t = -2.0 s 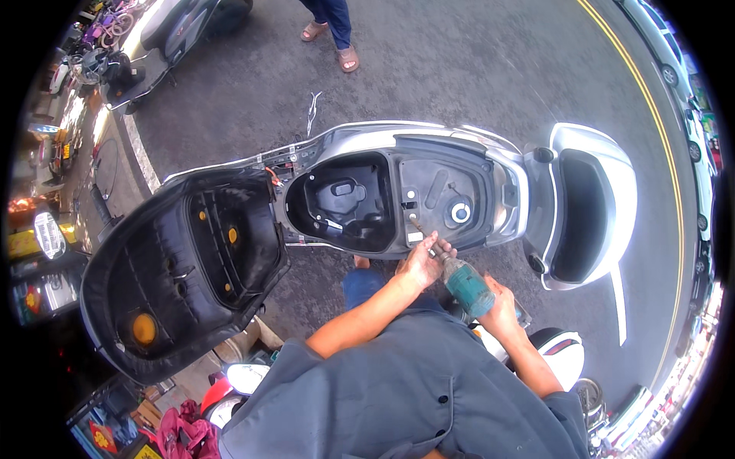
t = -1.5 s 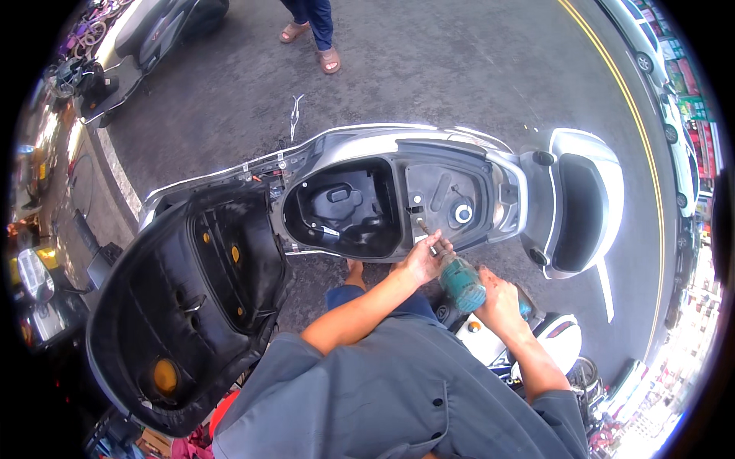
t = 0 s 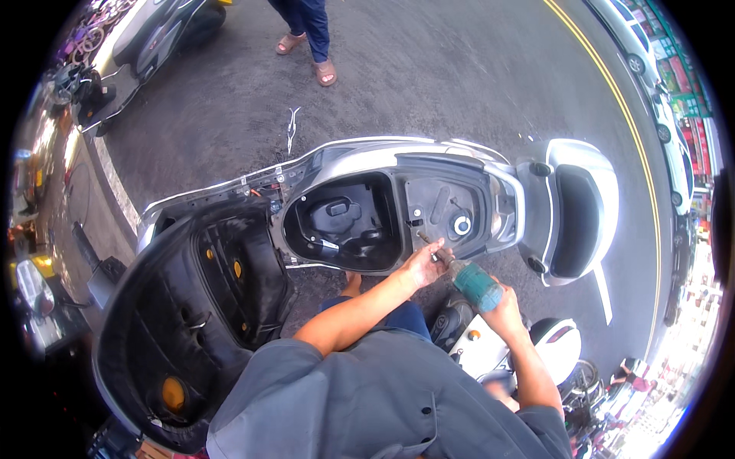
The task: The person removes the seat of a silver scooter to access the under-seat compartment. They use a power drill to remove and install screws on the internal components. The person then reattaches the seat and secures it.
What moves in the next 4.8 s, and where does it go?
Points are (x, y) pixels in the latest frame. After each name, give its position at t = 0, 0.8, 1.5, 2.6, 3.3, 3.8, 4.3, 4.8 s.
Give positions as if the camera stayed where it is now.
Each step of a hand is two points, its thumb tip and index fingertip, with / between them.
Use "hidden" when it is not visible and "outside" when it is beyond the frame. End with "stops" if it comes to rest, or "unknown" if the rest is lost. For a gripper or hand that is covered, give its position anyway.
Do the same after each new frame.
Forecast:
large teal impact driver: (475, 285) (482, 248) (475, 251) (309, 231) (299, 227) (324, 260) (324, 255) (320, 262)
left hand: (441, 235)/(443, 240) (438, 210)/(447, 220) (436, 212)/(442, 219) (300, 208)/(308, 207) (293, 213)/(297, 208) (311, 247)/(317, 245) (309, 248)/(317, 245) (310, 257)/(317, 247)
right hand: (476, 299)/(479, 284) (482, 272)/(486, 253) (485, 261)/(488, 244) (321, 236)/(319, 213) (317, 224)/(313, 208) (339, 260)/(334, 244) (338, 257)/(333, 242) (332, 254)/(329, 246)

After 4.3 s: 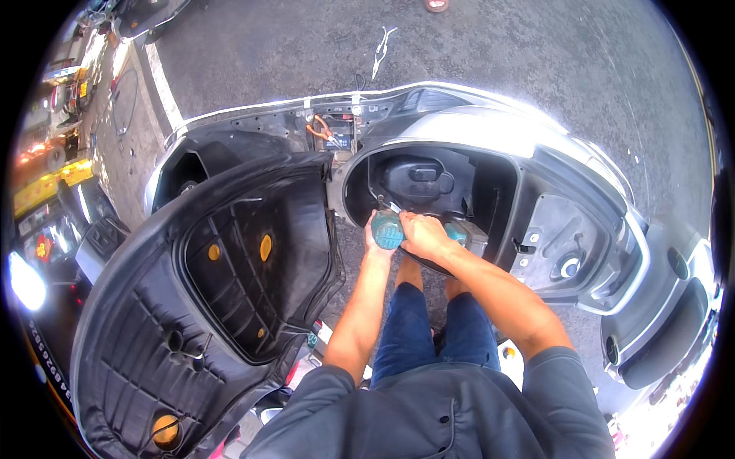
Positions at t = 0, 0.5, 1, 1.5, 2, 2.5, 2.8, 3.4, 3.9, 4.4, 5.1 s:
large teal impact driver: (388, 231) (381, 239) (378, 238) (386, 248) (408, 335) (371, 350) (336, 361) (280, 373) (278, 376) (271, 344) (262, 273)
black and white scooter seat: (204, 301) (204, 301) (204, 301) (204, 301) (204, 301) (204, 301) (200, 345) (478, 235) (473, 192) (371, 337) (371, 337)
left hand: (372, 212)/(382, 212) (369, 225)/(382, 216) (366, 225)/(378, 216) (368, 227)/(382, 221) (367, 310)/(383, 304) (355, 326)/(366, 321) (325, 343)/(333, 338) (261, 348)/(268, 346) (257, 350)/(267, 348) (247, 320)/(254, 323) (250, 260)/(255, 262)
right hand: (407, 243)/(405, 220) (399, 236)/(399, 224) (397, 237)/(396, 223) (411, 249)/(403, 231) (431, 346)/(414, 323) unknown

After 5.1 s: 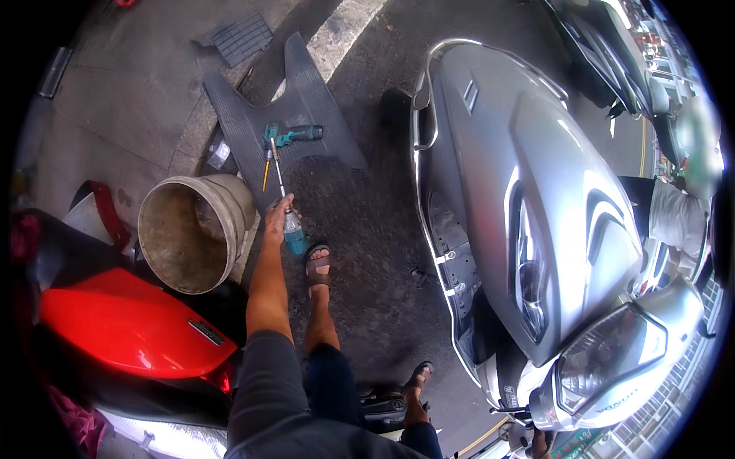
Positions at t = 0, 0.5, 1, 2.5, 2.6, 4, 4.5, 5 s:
large teal impact driver: (293, 233) (283, 236) (292, 250) stops
silver scooter: (528, 241) (528, 241) (528, 241) (528, 241) (528, 241) (538, 246) stops
left hand: (291, 195)/(290, 203) (286, 207)/(271, 203) (371, 305)/(372, 301) (522, 388)/(512, 369) (520, 390)/(511, 369) (588, 356)/(597, 351) (590, 356)/(601, 353) (598, 357)/(617, 349)
right hand: (535, 427)/(539, 419) (541, 421)/(543, 416) (534, 403)/(532, 400) (669, 201)/(673, 189) (668, 197)/(672, 185) (637, 226)/(643, 217) (642, 239)/(652, 227) (635, 253)/(641, 233)

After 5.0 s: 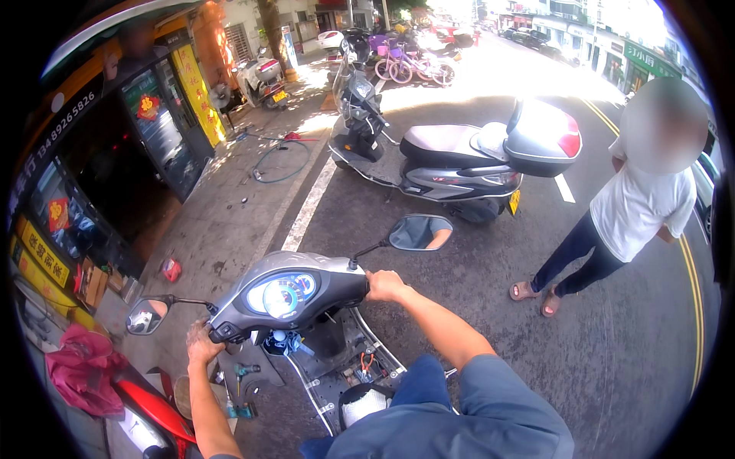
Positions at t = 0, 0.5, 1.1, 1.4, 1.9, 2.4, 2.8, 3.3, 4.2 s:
silver scooter: (327, 350) (323, 347) (323, 347) (326, 348) (328, 348) (322, 352) (320, 354) (312, 348) (305, 359)
left hand: (222, 346)/(210, 326) (222, 343)/(207, 316) (220, 340)/(210, 317) (221, 341)/(210, 320) (235, 364)/(220, 348) (229, 363)/(211, 348) (228, 363)/(209, 350) (228, 355)/(211, 343) (235, 401)/(219, 402)
right hand: (368, 296)/(370, 277) (371, 304)/(372, 280) (368, 309)/(371, 287) (368, 299)/(369, 281) (355, 277)/(352, 256) (358, 280)/(355, 260) (356, 276)/(352, 260) (345, 266)/(342, 247) (348, 264)/(346, 250)

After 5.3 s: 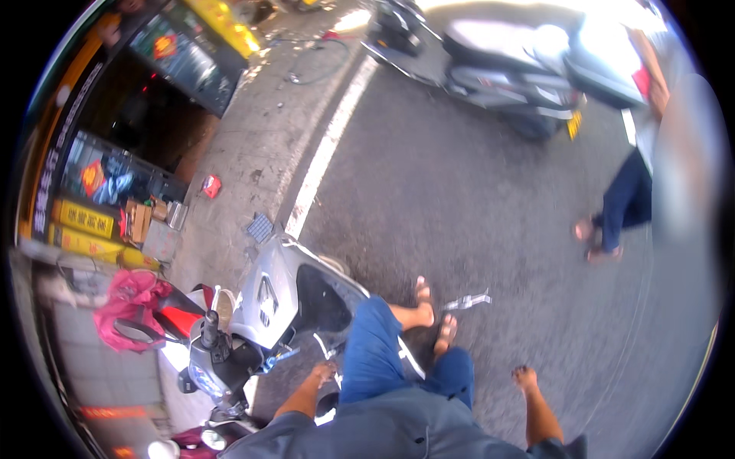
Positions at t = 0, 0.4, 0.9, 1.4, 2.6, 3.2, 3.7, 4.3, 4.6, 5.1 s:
orange-handled pliers: (378, 339) (378, 339) (372, 336) (413, 343) hidden hidden hidden hidden (430, 359) (430, 359)
black ribbed plastic cover panel: (260, 227) (260, 227) (260, 227) (260, 227) (260, 227) (260, 227) (265, 216) (278, 208) (300, 217) (381, 297)
left hand: (336, 369)/(337, 365) (387, 358)/(383, 359) (376, 338)/(368, 336) (413, 349)/(403, 355) (301, 357)/(303, 351) (269, 369)/(290, 377) (248, 373)/(271, 386) (301, 351)/(321, 360) (291, 298)/(299, 308) (419, 302)/(423, 302)
right hand: (514, 372)/(516, 371) (543, 364)/(542, 365) (574, 348)/(575, 348) (573, 313)/(571, 311) (317, 178)/(324, 175) (271, 203)/(273, 200) (269, 203)/(267, 199) (273, 197)/(275, 196) (290, 204)/(291, 203) (363, 275)/(362, 272)

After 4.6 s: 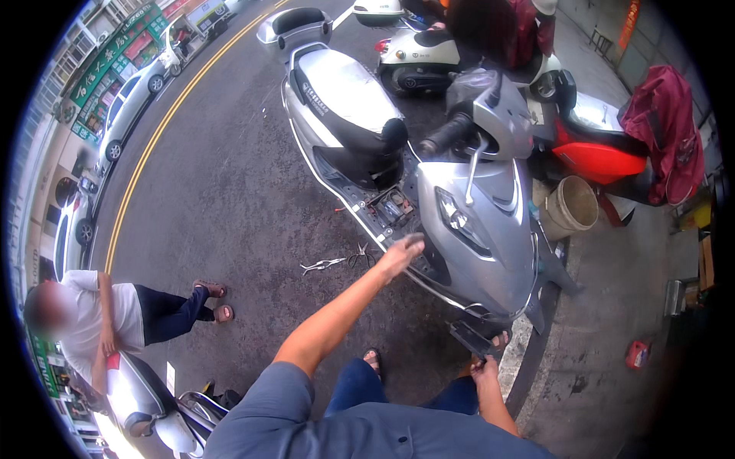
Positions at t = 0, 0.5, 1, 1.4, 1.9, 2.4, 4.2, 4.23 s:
black ribbed plastic cover panel: (474, 340) (335, 260) (379, 196) (392, 190) (374, 205) (378, 205) (391, 198) (391, 198)
left hand: (423, 246)/(422, 236) (298, 264)/(301, 264) (286, 198)/(290, 200) (332, 97)/(338, 100) (427, 111)/(427, 114) (401, 172)/(403, 174) (398, 166)/(401, 165) (398, 166)/(400, 165)
right hand: (486, 354)/(485, 356) (353, 286)/(354, 289) (377, 221)/(383, 222) (383, 212)/(387, 215) (346, 204)/(351, 207) (364, 193)/(358, 198) (375, 180)/(378, 194) (375, 180)/(378, 194)

